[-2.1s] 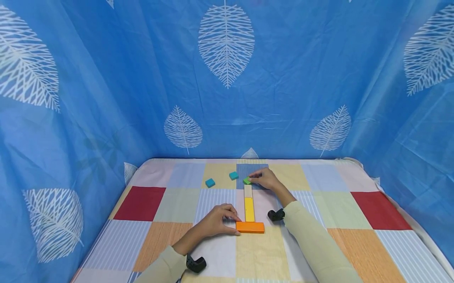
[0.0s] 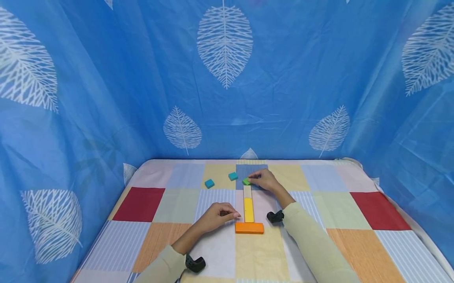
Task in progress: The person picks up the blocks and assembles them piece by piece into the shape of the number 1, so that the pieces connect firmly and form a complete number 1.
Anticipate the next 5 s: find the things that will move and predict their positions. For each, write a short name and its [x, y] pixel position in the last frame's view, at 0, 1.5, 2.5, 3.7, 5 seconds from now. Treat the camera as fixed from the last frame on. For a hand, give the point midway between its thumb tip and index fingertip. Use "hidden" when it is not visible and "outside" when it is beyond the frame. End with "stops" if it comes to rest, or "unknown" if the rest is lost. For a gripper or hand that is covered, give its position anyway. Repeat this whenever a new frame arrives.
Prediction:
left hand: [241, 217] [239, 197] [239, 178] [235, 176] [238, 180]

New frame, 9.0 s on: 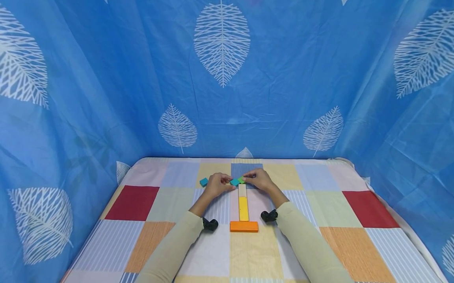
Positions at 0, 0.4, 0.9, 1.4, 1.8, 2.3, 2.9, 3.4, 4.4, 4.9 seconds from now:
left hand: [235, 183] [236, 182] [228, 174] [215, 174] [207, 178] [205, 182] [205, 183] stops

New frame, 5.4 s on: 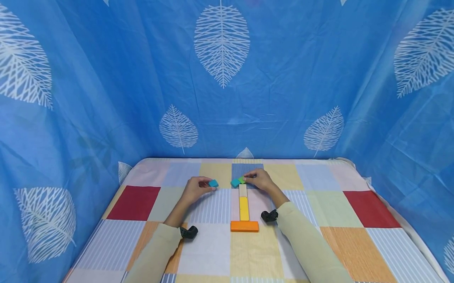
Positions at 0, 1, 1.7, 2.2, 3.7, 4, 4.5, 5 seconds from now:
small teal block: [213, 183] [229, 186] stops
left hand: [215, 186] [230, 188] stops

